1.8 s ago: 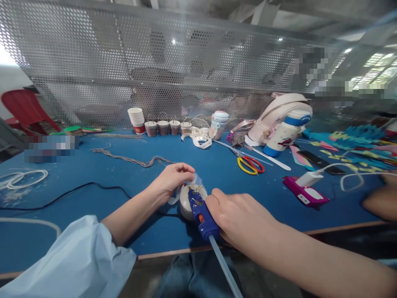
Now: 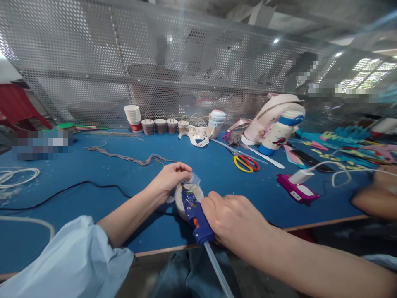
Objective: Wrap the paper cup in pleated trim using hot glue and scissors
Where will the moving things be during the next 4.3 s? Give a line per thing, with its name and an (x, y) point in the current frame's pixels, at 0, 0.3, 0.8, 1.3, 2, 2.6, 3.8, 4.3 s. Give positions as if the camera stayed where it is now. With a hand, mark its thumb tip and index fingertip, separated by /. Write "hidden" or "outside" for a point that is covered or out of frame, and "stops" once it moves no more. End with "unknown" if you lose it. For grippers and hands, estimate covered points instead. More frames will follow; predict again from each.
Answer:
blue hot glue gun: (197, 219) (201, 220) (203, 221) (202, 221) (199, 221) (201, 220) (204, 221) (205, 222)
sheer pleated trim strip: (191, 179) (193, 180) (194, 181) (195, 180) (194, 180) (195, 181) (203, 184) (204, 185)
left hand: (194, 176)/(191, 171) (194, 177)/(191, 172) (196, 178)/(192, 173) (195, 178)/(192, 173) (195, 178)/(192, 173) (195, 178)/(192, 174) (202, 181)/(199, 175) (200, 184)/(201, 179)
right hand: (214, 207)/(211, 215) (216, 211)/(214, 218) (224, 213)/(219, 220) (230, 215)/(219, 222) (219, 212)/(216, 222) (230, 217)/(220, 226) (232, 220)/(222, 223) (228, 221)/(222, 225)

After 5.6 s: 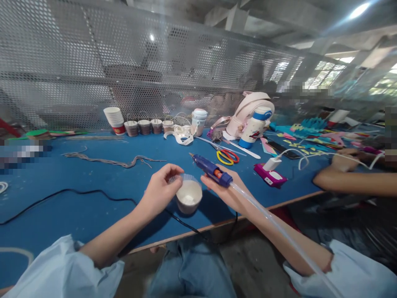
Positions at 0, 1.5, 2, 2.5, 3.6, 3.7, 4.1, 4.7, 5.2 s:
blue hot glue gun: (213, 171) (217, 209) (200, 206) (202, 204) (201, 209) (201, 209) (199, 211) (207, 215) (226, 174)
sheer pleated trim strip: (182, 177) (193, 177) (192, 179) (191, 179) (192, 179) (192, 180) (191, 180) (193, 178) (189, 176)
left hand: (183, 178)/(183, 173) (197, 175)/(196, 169) (194, 177)/(193, 171) (192, 178)/(192, 172) (192, 178)/(192, 172) (193, 178)/(192, 173) (193, 178)/(192, 172) (193, 178)/(192, 172) (192, 173)/(187, 169)
right hand: (202, 176)/(206, 179) (221, 214)/(217, 216) (214, 206)/(210, 202) (215, 204)/(212, 202) (214, 206)/(211, 208) (215, 206)/(213, 208) (208, 207)/(208, 208) (214, 217)/(215, 215) (219, 179)/(223, 182)

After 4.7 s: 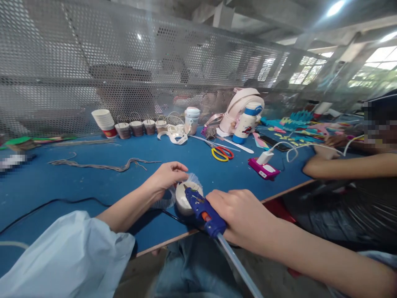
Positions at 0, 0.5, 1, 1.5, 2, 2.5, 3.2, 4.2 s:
blue hot glue gun: (205, 214) (221, 171) (197, 171) hidden hidden hidden hidden hidden
sheer pleated trim strip: (189, 178) (185, 176) (183, 176) (185, 177) (180, 180) stops
left hand: (189, 177)/(188, 172) (187, 173)/(183, 169) (185, 174)/(181, 171) (185, 179)/(183, 175) (180, 182)/(179, 178) (179, 180)/(177, 177) (179, 182)/(178, 178) (179, 178)/(175, 173)
right hand: (213, 215)/(213, 213) (215, 177)/(220, 179) (204, 178)/(201, 172) (195, 175)/(192, 176) (189, 185)/(186, 185) (186, 182)/(183, 182) (182, 188)/(183, 185) (183, 169)/(186, 177)

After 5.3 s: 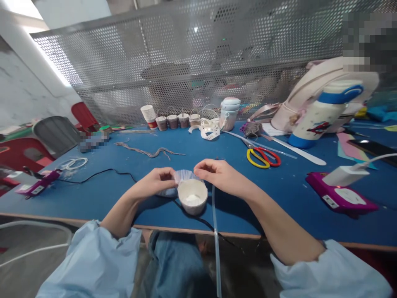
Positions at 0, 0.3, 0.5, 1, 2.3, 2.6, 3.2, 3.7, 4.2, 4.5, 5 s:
wrapped paper cup: (193, 197) (193, 197) (193, 197) (193, 197) (187, 194) (188, 196) (185, 196) (186, 190) (185, 189) (184, 191) (179, 190)
sheer pleated trim strip: (183, 175) (181, 166) (189, 158) (186, 171) (188, 168) (177, 167) (176, 172) (172, 170) (160, 183) (161, 186) (159, 178)
red and yellow scissors: (259, 155) (259, 155) (259, 155) (259, 155) (259, 155) (259, 155) (259, 155) (259, 155) (258, 155) (255, 157) (271, 164)
left hand: (180, 184)/(177, 183) (180, 161)/(176, 161) (192, 152)/(188, 152) (180, 147)/(176, 150) (193, 176)/(193, 175) (193, 177)/(196, 168) (190, 182)/(194, 179) (182, 177)/(190, 167) (179, 185)/(178, 172) (181, 195)/(183, 174) (178, 196)/(192, 171)
right hand: (193, 171)/(194, 174) (192, 173)/(192, 175) (192, 172)/(193, 171) (200, 169)/(201, 167) (189, 167)/(186, 163) (172, 164)/(168, 158) (208, 138)/(208, 139) (259, 160)/(262, 155) (260, 160)/(263, 156) (256, 161)/(259, 158) (252, 172)/(250, 152)

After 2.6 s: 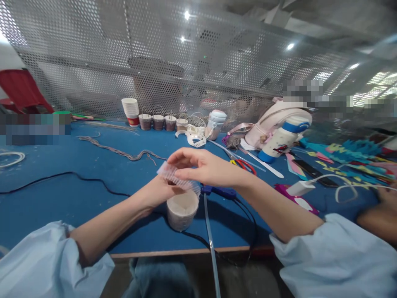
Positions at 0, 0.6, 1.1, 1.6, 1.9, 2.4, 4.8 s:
wrapped paper cup: (183, 209) (180, 210) (183, 203) (183, 202) (180, 203) (178, 201) hidden
sheer pleated trim strip: (176, 176) (170, 181) (166, 178) (153, 196) (153, 199) (154, 190) hidden
red and yellow scissors: (241, 164) (241, 164) (238, 166) (237, 166) (237, 168) (266, 179) hidden
left hand: (191, 189)/(192, 178) (188, 195)/(190, 190) (179, 188)/(186, 176) (178, 199)/(174, 182) (178, 211)/(179, 184) (180, 214)/(191, 182) unknown
right hand: (175, 175)/(169, 166) (207, 147)/(206, 148) (238, 170)/(240, 166) (239, 170)/(240, 167) (237, 172)/(239, 169) (252, 186)/(244, 165) unknown

